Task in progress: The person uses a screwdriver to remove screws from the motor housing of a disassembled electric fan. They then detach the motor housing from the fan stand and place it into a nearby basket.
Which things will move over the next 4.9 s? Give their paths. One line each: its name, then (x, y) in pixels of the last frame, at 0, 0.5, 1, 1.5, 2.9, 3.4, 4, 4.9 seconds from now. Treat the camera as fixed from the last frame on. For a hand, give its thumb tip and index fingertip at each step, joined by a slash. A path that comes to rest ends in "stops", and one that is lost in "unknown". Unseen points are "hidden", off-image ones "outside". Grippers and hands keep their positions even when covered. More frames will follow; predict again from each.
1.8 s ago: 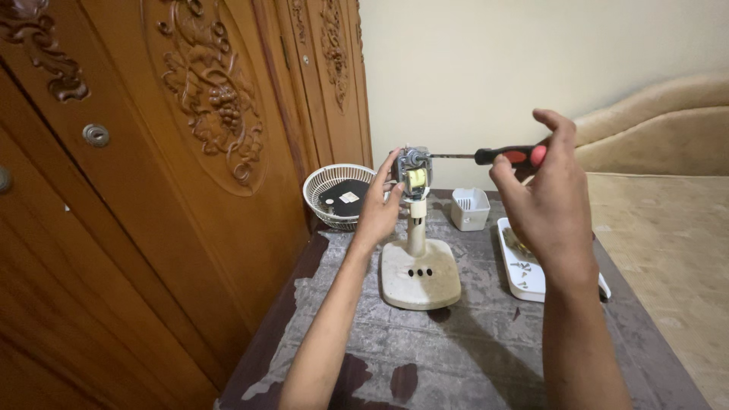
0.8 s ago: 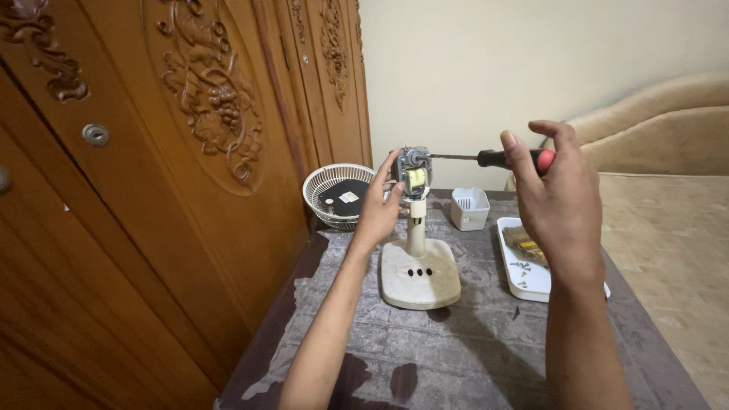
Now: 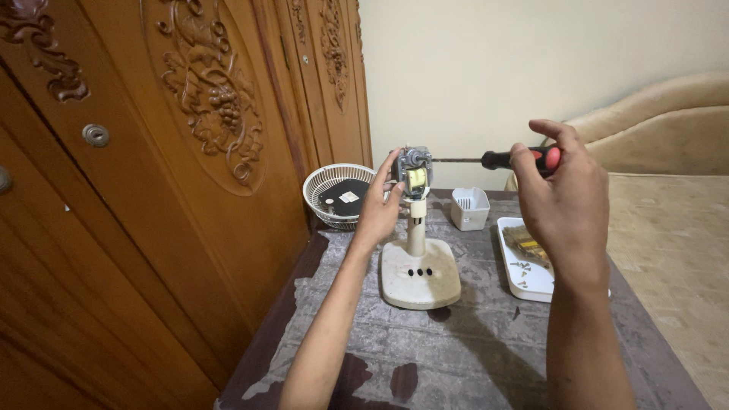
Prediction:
right hand: (518, 149)/(535, 127) (506, 157)/(527, 132) (511, 158)/(533, 131) (509, 153)/(527, 135) (493, 167)/(533, 125) (496, 157)/(533, 138) (498, 151)/(533, 127) (501, 161)/(541, 119)

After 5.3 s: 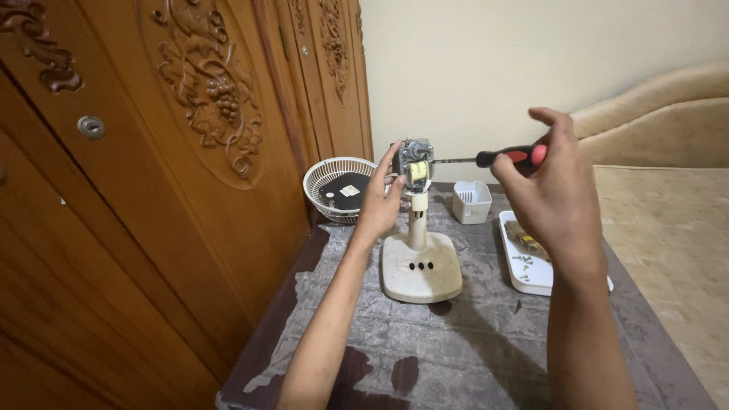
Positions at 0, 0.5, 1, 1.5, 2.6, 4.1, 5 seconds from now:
red and black screwdriver: (487, 159) (497, 155) (496, 175) (494, 161) (488, 157) stops
right hand: (503, 160)/(537, 114) (514, 154)/(526, 114) (507, 170)/(512, 146) (513, 153)/(513, 141) (496, 150)/(522, 116) (498, 151)/(524, 117) (499, 152)/(508, 131)

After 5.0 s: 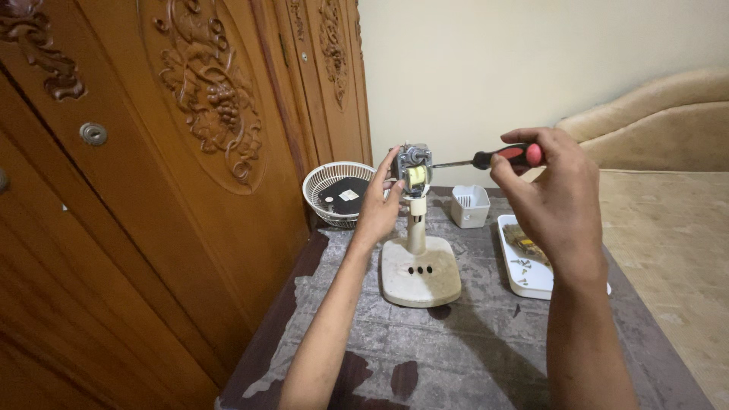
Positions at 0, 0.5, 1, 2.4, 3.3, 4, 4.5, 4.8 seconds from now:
red and black screwdriver: (484, 161) (493, 174) (481, 203) (473, 272) stops
right hand: (498, 158)/(507, 137) (499, 165)/(507, 156) (476, 199)/(485, 193) (463, 274)/(462, 268) (466, 272)/(464, 274) (443, 171)/(446, 155) (437, 175)/(439, 158) (438, 172)/(441, 162)

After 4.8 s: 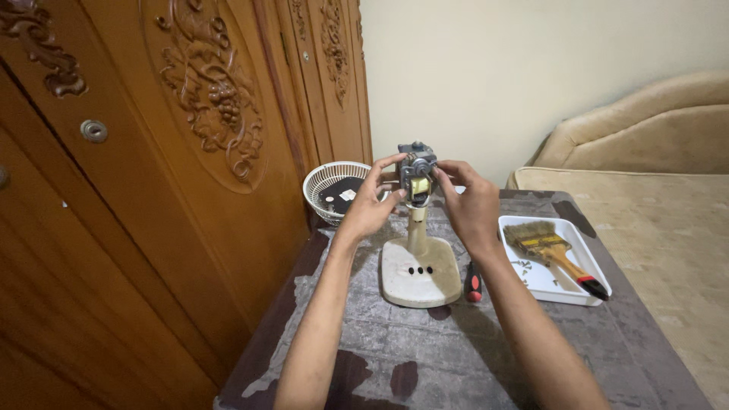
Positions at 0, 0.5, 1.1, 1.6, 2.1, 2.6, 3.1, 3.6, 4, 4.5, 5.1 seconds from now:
left hand: (405, 194)/(404, 155) (404, 189)/(401, 154) (403, 187)/(400, 153) (402, 188)/(399, 152) (400, 186)/(396, 149) (401, 182)/(396, 148) (401, 183)/(395, 145) (401, 181)/(390, 152) stops

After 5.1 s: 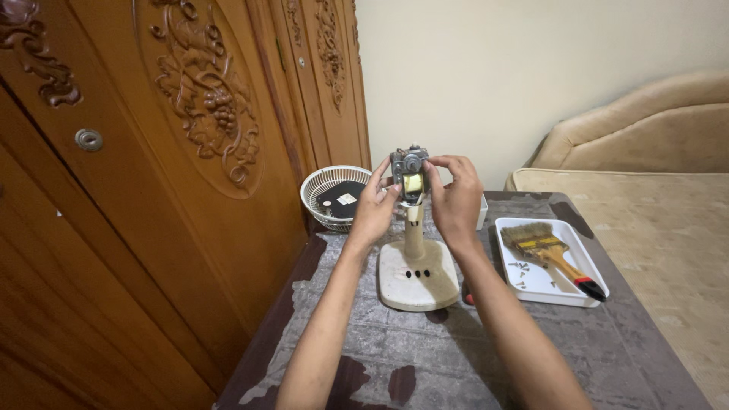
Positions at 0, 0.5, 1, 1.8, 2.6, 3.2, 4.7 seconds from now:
right hand: (428, 165)/(431, 161) (431, 167)/(432, 163) (433, 166)/(433, 161) (510, 240)/(506, 238) (517, 269)/(514, 265) (518, 274)/(512, 270) (429, 180)/(433, 178)

